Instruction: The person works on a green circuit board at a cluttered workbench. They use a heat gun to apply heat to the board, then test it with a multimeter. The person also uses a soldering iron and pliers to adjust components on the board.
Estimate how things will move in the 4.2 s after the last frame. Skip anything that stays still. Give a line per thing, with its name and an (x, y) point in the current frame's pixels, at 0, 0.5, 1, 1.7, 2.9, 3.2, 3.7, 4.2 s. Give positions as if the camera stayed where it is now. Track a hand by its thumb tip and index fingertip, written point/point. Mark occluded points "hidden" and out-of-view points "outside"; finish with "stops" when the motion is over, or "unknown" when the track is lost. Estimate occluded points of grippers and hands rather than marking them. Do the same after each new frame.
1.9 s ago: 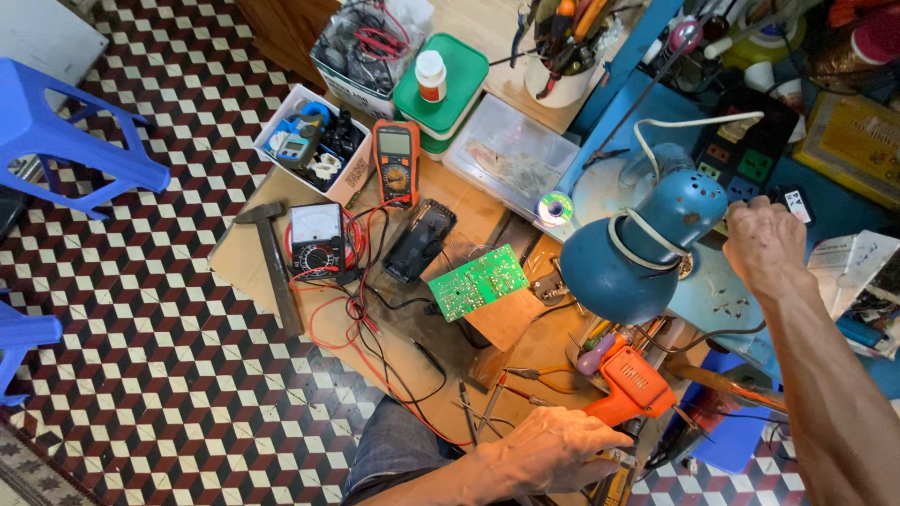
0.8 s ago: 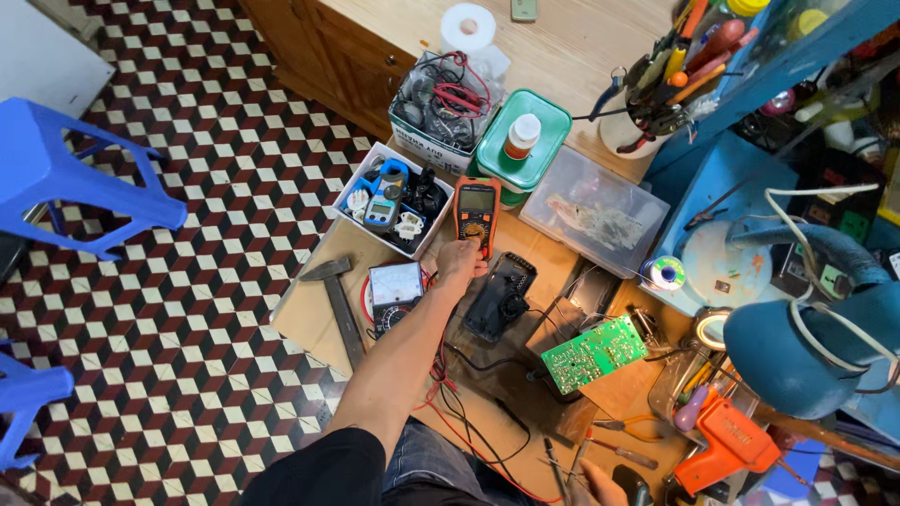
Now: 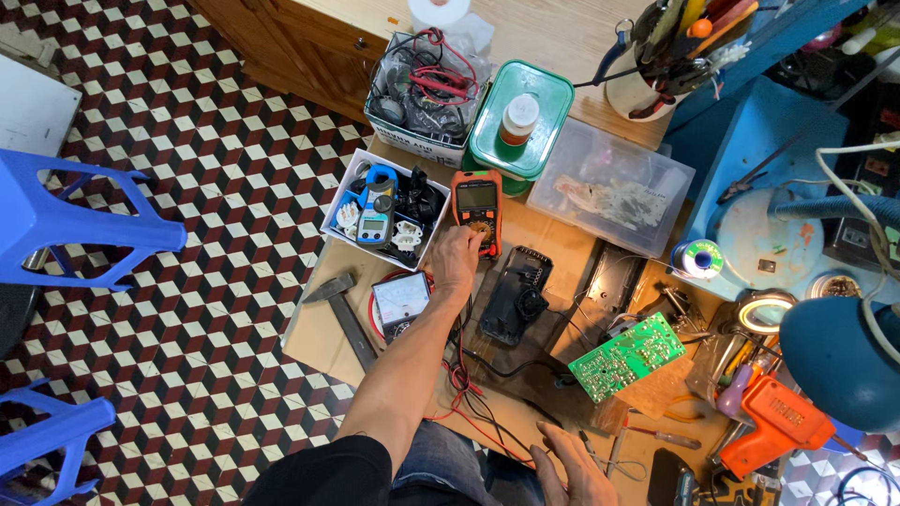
orange digital multimeter: (477, 212) (477, 216) (476, 220) (478, 224) (475, 227) (477, 234) stops
gray test probe with red tip and lead: (591, 451) (591, 451) (591, 451) (591, 451) (591, 451) (591, 451) (591, 451) (592, 489)
left hand: (486, 229)/(474, 233) (483, 234)/(474, 238) (479, 248)/(479, 238) (469, 256)/(479, 243) (466, 284)/(459, 278) (462, 283)/(454, 278) (485, 484)/(501, 470) (556, 480)/(546, 472)
right hand: (534, 452)/(543, 420) (530, 471)/(542, 443) (492, 464)/(499, 429) (497, 469)/(503, 438) (508, 458)/(510, 441) (503, 462)/(504, 452) outside outside

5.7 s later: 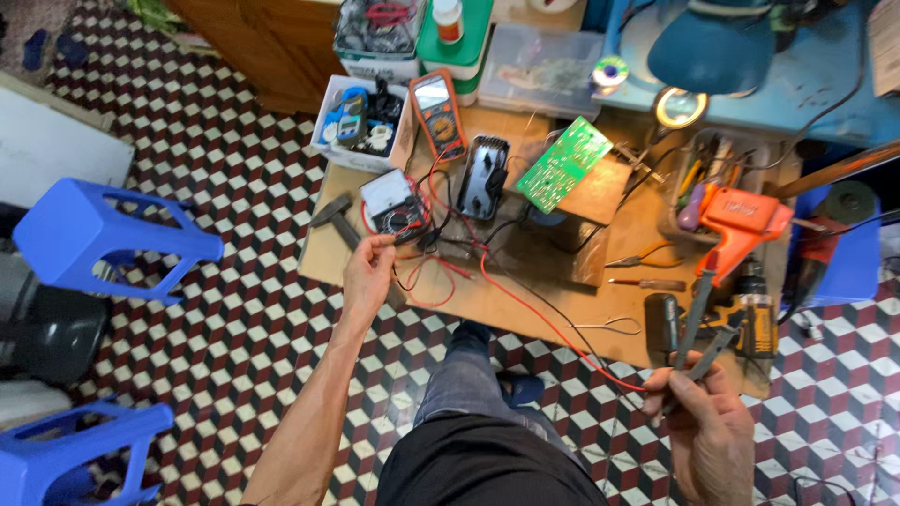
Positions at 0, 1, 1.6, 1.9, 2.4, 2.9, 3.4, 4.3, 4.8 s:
gray test probe with red tip and lead: (696, 312) (559, 207) (562, 207) (547, 228) (596, 227) (659, 190) (638, 170) stops
dark test probe with black lead: (714, 349) (571, 276) (556, 265) (547, 275) (509, 211) (449, 166) (540, 147) (548, 151) (555, 158)
left hand: (396, 247)/(391, 235) (551, 255)/(584, 204) (598, 209)/(577, 173) (566, 226)/(571, 182) (484, 136)/(497, 96) (518, 100)/(523, 82) (585, 116)/(583, 111) (589, 116)/(586, 109) (592, 127)/(589, 119)
right hand: (681, 376)/(677, 355) (550, 281)/(547, 275) (572, 229)/(589, 165) (563, 233)/(582, 175) (598, 242)/(606, 216) (647, 191)/(651, 187) (625, 163)/(627, 156) stops

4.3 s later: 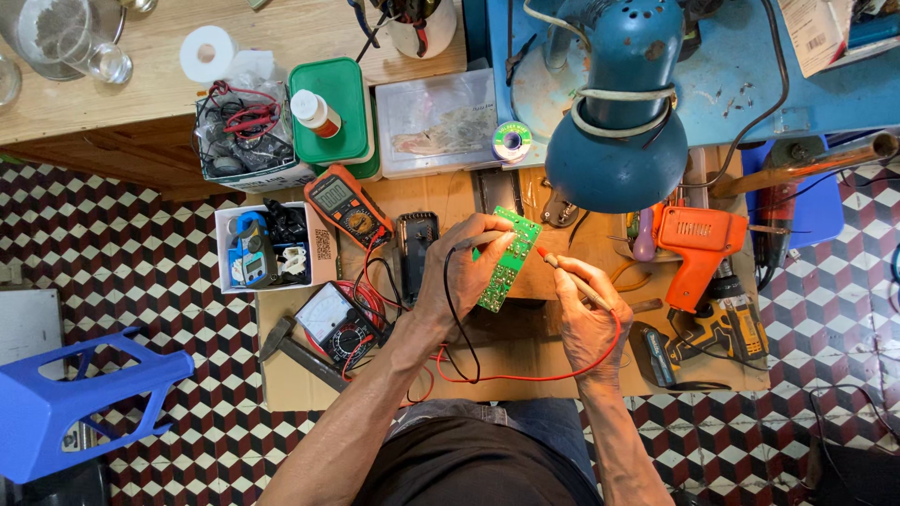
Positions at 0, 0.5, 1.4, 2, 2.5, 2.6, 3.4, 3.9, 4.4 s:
gray test probe with red tip and lead: (579, 284) (581, 282) (583, 279) (584, 279) (582, 272) (578, 269) (576, 265) (580, 274) (581, 273)
dark test probe with black lead: (478, 240) (489, 239) (493, 234) (497, 234) (497, 230) stops
left hand: (508, 240)/(501, 229) (515, 243)/(509, 232) (518, 238)/(513, 229) (522, 236)/(516, 227) (521, 232)/(516, 224) (517, 229)/(511, 219) (515, 222)/(506, 215) (517, 230)/(514, 219) (517, 231)/(511, 222)

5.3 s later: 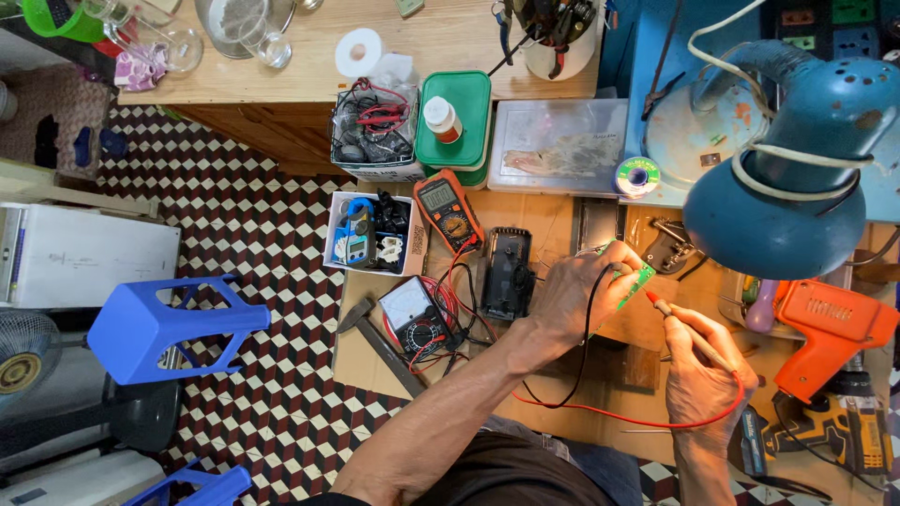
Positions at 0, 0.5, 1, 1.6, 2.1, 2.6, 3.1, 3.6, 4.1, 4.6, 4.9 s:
gray test probe with red tip and lead: (692, 333) (694, 337) (698, 333) (698, 333) (702, 327) (696, 314) (699, 321) (699, 323) (701, 323) (701, 321) (695, 314)

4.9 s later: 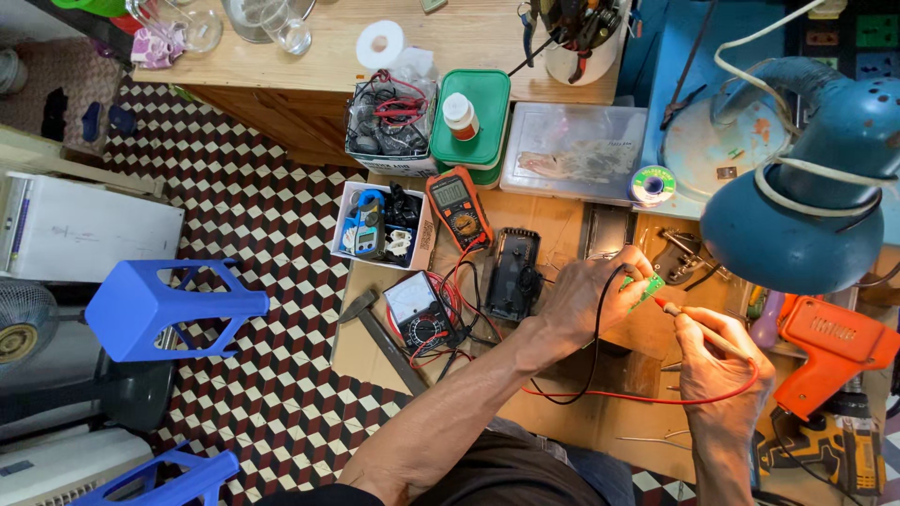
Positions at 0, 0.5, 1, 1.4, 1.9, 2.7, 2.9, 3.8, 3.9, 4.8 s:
gray test probe with red tip and lead: (702, 329) (703, 330) (705, 331) (729, 369) (671, 402) hidden hidden (684, 387) stops
dark test probe with black lead: (630, 268) (631, 270) (630, 273) (569, 279) (505, 354) hidden hidden hidden hidden hidden
left hand: (648, 284)/(643, 269) (648, 286)/(643, 272) (651, 286)/(645, 275) (601, 295)/(596, 280) (487, 343)/(491, 324) (686, 189)/(681, 173) (685, 196)/(682, 183) (590, 295)/(576, 265) (602, 328)/(578, 280) (644, 311)/(616, 255)
right hand: (684, 317)/(689, 311) (685, 318)/(687, 311) (686, 323)/(691, 314) (707, 373)/(714, 356) (699, 422)/(709, 381) outside outside outside/(898, 331) (796, 419)/(802, 410) (777, 463)/(786, 441)

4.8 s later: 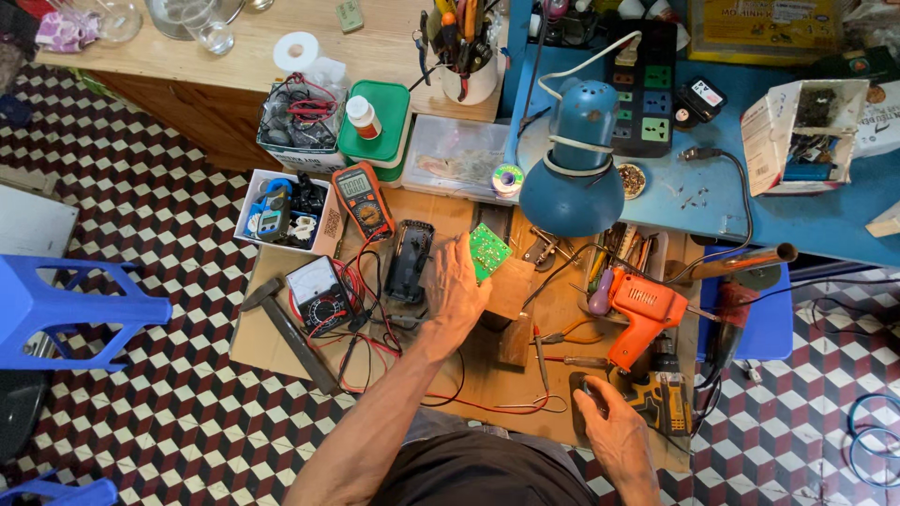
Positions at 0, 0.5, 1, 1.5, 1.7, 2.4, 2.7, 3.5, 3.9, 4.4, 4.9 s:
green circuit board: (478, 263) (440, 291) (453, 297) (468, 294) (469, 297) (467, 302) (467, 305) (469, 317) (461, 314) (453, 301) (458, 292)
left hand: (488, 279)/(466, 232) (455, 306)/(434, 256) (442, 286)/(463, 268) (448, 278)/(473, 281) (445, 276)/(475, 282) (442, 273)/(487, 281) (442, 272)/(487, 282) (446, 285)/(479, 300) (436, 290)/(472, 291) (430, 289)/(458, 275) (465, 307)/(449, 258)
right hand: (578, 394)/(590, 381) (581, 377)/(591, 361) (553, 365)/(563, 352) (549, 350)/(557, 338) (549, 352)/(558, 340) (539, 354)/(548, 343) (538, 348)/(547, 338) (536, 327)/(537, 315) (503, 288)/(514, 263) (482, 290)/(494, 264) (492, 290)/(505, 265)

